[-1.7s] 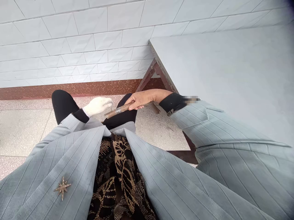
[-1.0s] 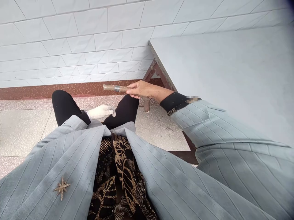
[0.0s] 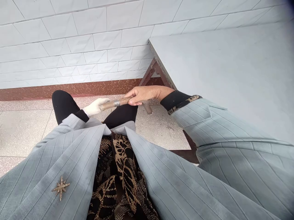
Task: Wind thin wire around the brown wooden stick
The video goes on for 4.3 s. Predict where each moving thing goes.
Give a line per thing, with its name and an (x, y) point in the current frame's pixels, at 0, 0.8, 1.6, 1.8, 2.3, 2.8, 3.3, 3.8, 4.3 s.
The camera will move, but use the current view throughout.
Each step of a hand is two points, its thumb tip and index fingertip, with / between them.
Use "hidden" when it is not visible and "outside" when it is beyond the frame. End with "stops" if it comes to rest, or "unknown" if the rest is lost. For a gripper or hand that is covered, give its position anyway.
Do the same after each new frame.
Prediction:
brown wooden stick: (125, 101) (126, 97) (125, 88) (125, 89) (127, 99) (125, 104) (127, 82) (127, 92) (127, 107)
thin silver wire: (108, 102) (113, 112) (111, 105) (113, 108) (111, 107) (109, 104) (114, 110) (114, 110) (110, 101)
left hand: (112, 104)/(110, 108) (114, 111)/(112, 115) (112, 103)/(112, 107) (113, 107)/(114, 112) (111, 107)/(109, 110) (111, 102)/(111, 104) (114, 110)/(114, 114) (114, 108)/(113, 111) (113, 97)/(110, 103)
right hand: (125, 106)/(125, 106) (126, 102)/(124, 100) (122, 95)/(123, 96) (121, 93)/(123, 95) (126, 103)/(124, 102) (126, 108)/(125, 109) (122, 87)/(124, 89) (127, 97)/(127, 96) (128, 111)/(126, 111)

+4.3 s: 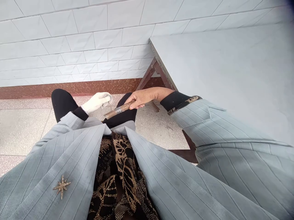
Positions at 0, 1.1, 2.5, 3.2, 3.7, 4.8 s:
brown wooden stick: (127, 106) (126, 97) (127, 93) (125, 90) (128, 88) (125, 96)
thin silver wire: (110, 101) (113, 110) (112, 108) (110, 104) stops
left hand: (114, 96)/(110, 103) (114, 108)/(113, 112) (112, 106)/(111, 109) (111, 103)/(111, 107) (109, 104)/(109, 107) (113, 101)/(110, 105)
right hand: (129, 111)/(126, 111) (125, 102)/(124, 101) (125, 98)/(125, 97) (123, 94)/(125, 96) (124, 92)/(127, 93) (124, 101)/(123, 102)

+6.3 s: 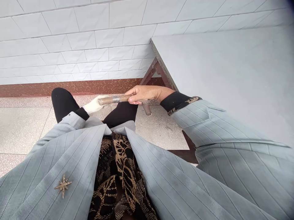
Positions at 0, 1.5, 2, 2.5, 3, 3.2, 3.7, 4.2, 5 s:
brown wooden stick: (125, 98) (125, 101) (126, 96) (127, 106) (127, 84) (127, 83) (126, 96) (125, 105) (127, 95)
thin silver wire: (115, 100) (108, 101) (113, 111) (109, 106) (113, 108) (114, 109) (111, 103) (107, 101) (112, 109)
left hand: (113, 102)/(112, 104) (112, 98)/(109, 103) (115, 109)/(112, 113) (112, 103)/(110, 106) (114, 107)/(113, 111) (114, 108)/(113, 112) (111, 102)/(109, 105) (111, 97)/(108, 102) (114, 107)/(112, 112)
right hand: (125, 103)/(126, 103) (126, 106)/(126, 106) (126, 100)/(127, 99) (127, 111)/(129, 111) (120, 88)/(124, 92) (122, 84)/(127, 89) (125, 101)/(127, 101) (127, 111)/(128, 111) (126, 100)/(127, 100)

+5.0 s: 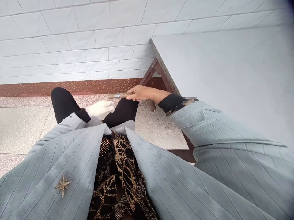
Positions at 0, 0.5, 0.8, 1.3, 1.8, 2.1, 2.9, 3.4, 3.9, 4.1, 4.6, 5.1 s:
brown wooden stick: (126, 95) (127, 107) (124, 91) (127, 92) (126, 104) (126, 99) (127, 99) (126, 106) (127, 89) (127, 94) (127, 104) (126, 84)
thin silver wire: (112, 109) (109, 104) (112, 107) (113, 109) (107, 100) (117, 100) (112, 105) (109, 104) (112, 108) (110, 105) (107, 100) (113, 107)
left hand: (114, 108)/(112, 112) (113, 102)/(110, 106) (115, 106)/(113, 110) (114, 107)/(113, 110) (110, 94)/(108, 101) (113, 99)/(109, 105) (115, 105)/(112, 109) (115, 99)/(110, 106) (115, 105)/(112, 110) (115, 101)/(111, 106) (112, 94)/(108, 101) (116, 105)/(113, 110)
right hand: (126, 100)/(126, 100) (129, 112)/(131, 111) (122, 95)/(126, 97) (125, 97)/(127, 96) (128, 110)/(126, 109) (126, 104)/(125, 104) (125, 104)/(128, 103) (128, 111)/(132, 110) (124, 94)/(129, 94) (126, 98)/(129, 98) (128, 110)/(129, 110) (123, 89)/(125, 93)

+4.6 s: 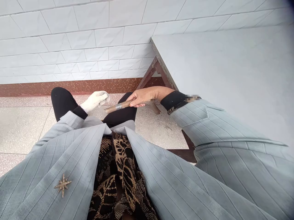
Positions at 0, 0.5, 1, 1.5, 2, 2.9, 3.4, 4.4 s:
brown wooden stick: (127, 104) (127, 84) (126, 98) (126, 104) (126, 105) (127, 99) (126, 104) (127, 104)
thin silver wire: (107, 100) (113, 107) (110, 102) (107, 102) (109, 101) (111, 104) (109, 101) (110, 105)
left hand: (112, 93)/(108, 101) (116, 104)/(113, 110) (112, 99)/(110, 105) (115, 95)/(109, 102) (114, 96)/(111, 103) (114, 100)/(111, 106) (114, 95)/(110, 102) (117, 98)/(112, 105)
right hand: (128, 109)/(129, 109) (123, 89)/(125, 92) (126, 102)/(129, 102) (129, 109)/(128, 109) (129, 109)/(130, 110) (126, 103)/(128, 103) (128, 109)/(128, 110) (127, 109)/(126, 108)

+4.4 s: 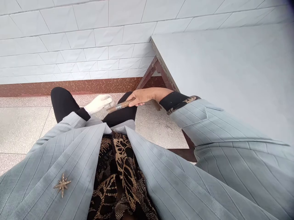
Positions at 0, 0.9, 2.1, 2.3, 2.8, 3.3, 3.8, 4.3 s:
brown wooden stick: (127, 104) (126, 89) (126, 87) (126, 91) (126, 103) (124, 90) (127, 95) (126, 105)
thin silver wire: (110, 104) (115, 109) (114, 108) (114, 108) (110, 102) (109, 102) (113, 107) (109, 102)
left hand: (117, 97)/(112, 105) (117, 107)/(115, 112) (116, 105)/(114, 110) (115, 105)/(114, 110) (111, 99)/(111, 102) (114, 98)/(112, 104) (115, 105)/(113, 108) (112, 97)/(109, 102)
right hand: (127, 109)/(126, 107) (123, 93)/(127, 94) (123, 92)/(125, 93) (127, 96)/(127, 96) (127, 107)/(124, 106) (121, 97)/(121, 99) (126, 100)/(126, 98) (127, 110)/(123, 109)

